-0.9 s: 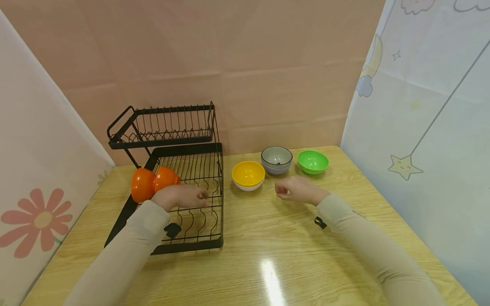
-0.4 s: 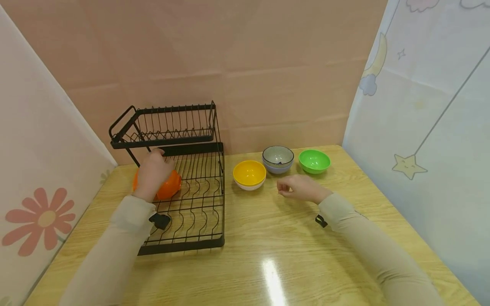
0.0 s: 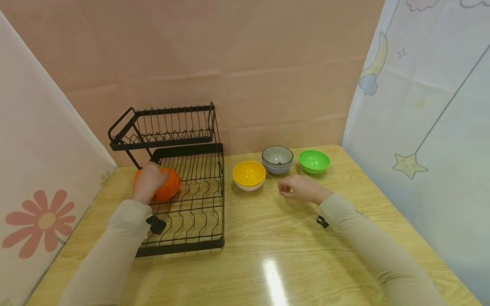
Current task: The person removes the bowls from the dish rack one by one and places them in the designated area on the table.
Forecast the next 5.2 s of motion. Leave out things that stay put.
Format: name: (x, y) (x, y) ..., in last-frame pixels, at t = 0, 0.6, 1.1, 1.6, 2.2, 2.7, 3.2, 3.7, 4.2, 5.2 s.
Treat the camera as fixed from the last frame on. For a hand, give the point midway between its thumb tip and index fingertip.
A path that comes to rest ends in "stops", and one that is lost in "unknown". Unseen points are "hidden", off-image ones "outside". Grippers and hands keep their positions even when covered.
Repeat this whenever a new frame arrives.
orange plastic bowl: (168, 184) (168, 184) (167, 184) (177, 179) (212, 150) (239, 167) (247, 183) (249, 188) (247, 186) (245, 184)
left hand: (161, 171) (164, 178) (164, 177) (177, 171) (216, 169) (240, 190) (245, 204) (248, 208) (247, 206) (245, 205)
right hand: (286, 195) (286, 195) (286, 193) (285, 194) (282, 194) (283, 195) (284, 195) (284, 194) (274, 174) (255, 206)

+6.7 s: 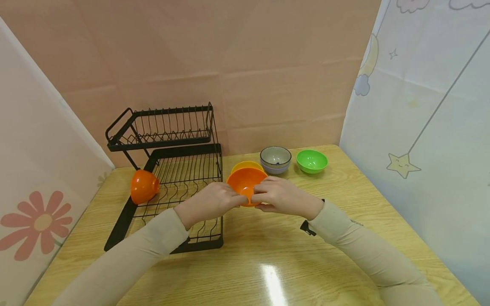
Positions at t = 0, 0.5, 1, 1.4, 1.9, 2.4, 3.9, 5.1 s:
orange plastic bowl: (247, 185) (249, 186) (249, 186) (250, 188) (251, 186) (258, 175) (312, 149) (309, 157)
left hand: (247, 206) (241, 198) (220, 180) (215, 192) (213, 208) stops
right hand: (259, 207) (259, 208) (260, 208) (260, 208) (262, 207) (268, 194) (315, 158) (313, 165)

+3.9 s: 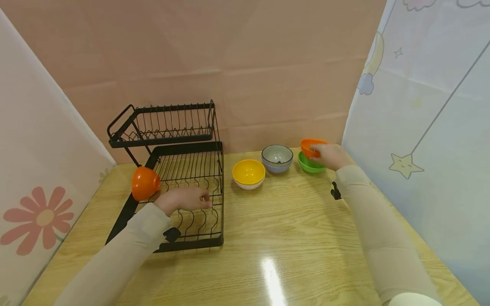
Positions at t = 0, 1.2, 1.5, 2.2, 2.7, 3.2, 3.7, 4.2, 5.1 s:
right hand: (317, 157) (315, 164) (315, 164) (315, 166) (315, 163) (314, 166) (314, 166) (307, 156) (278, 182)

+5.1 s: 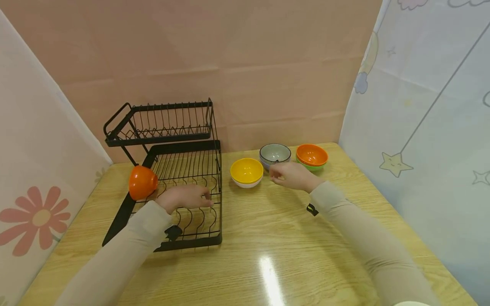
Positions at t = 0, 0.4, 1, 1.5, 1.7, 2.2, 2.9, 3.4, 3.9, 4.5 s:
left hand: (214, 205) (214, 205) (214, 206) (213, 205) (207, 196) (165, 161) (130, 167) (135, 175) (140, 175) (143, 170)

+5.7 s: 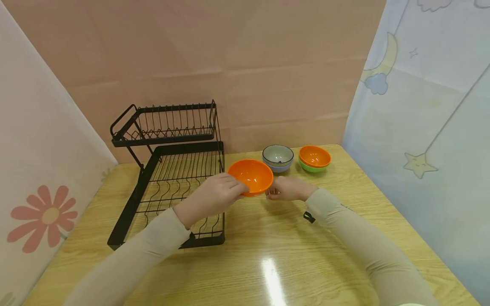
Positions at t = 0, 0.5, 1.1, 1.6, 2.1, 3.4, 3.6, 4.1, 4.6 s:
orange plastic bowl: (250, 177) (252, 182) (251, 180) (249, 176) (250, 177) (253, 180) (254, 179) (273, 163) (294, 159)
left hand: (250, 196) (252, 205) (251, 203) (250, 198) (251, 199) (220, 201) (221, 203) stops
right hand: (271, 199) (274, 200) (276, 158) (258, 187) (263, 198) (266, 199) (268, 198) (283, 181) (303, 174)

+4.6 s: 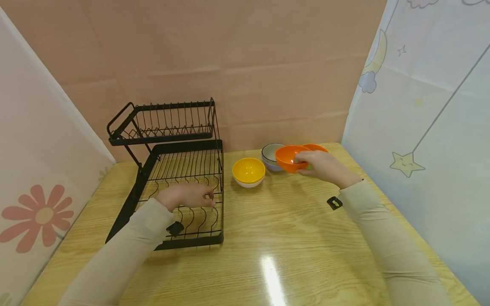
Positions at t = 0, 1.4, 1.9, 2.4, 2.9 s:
orange plastic bowl: (293, 158) (295, 180) (295, 179) (295, 178) hidden
right hand: (302, 172) (307, 187) (304, 190) (302, 194) unknown

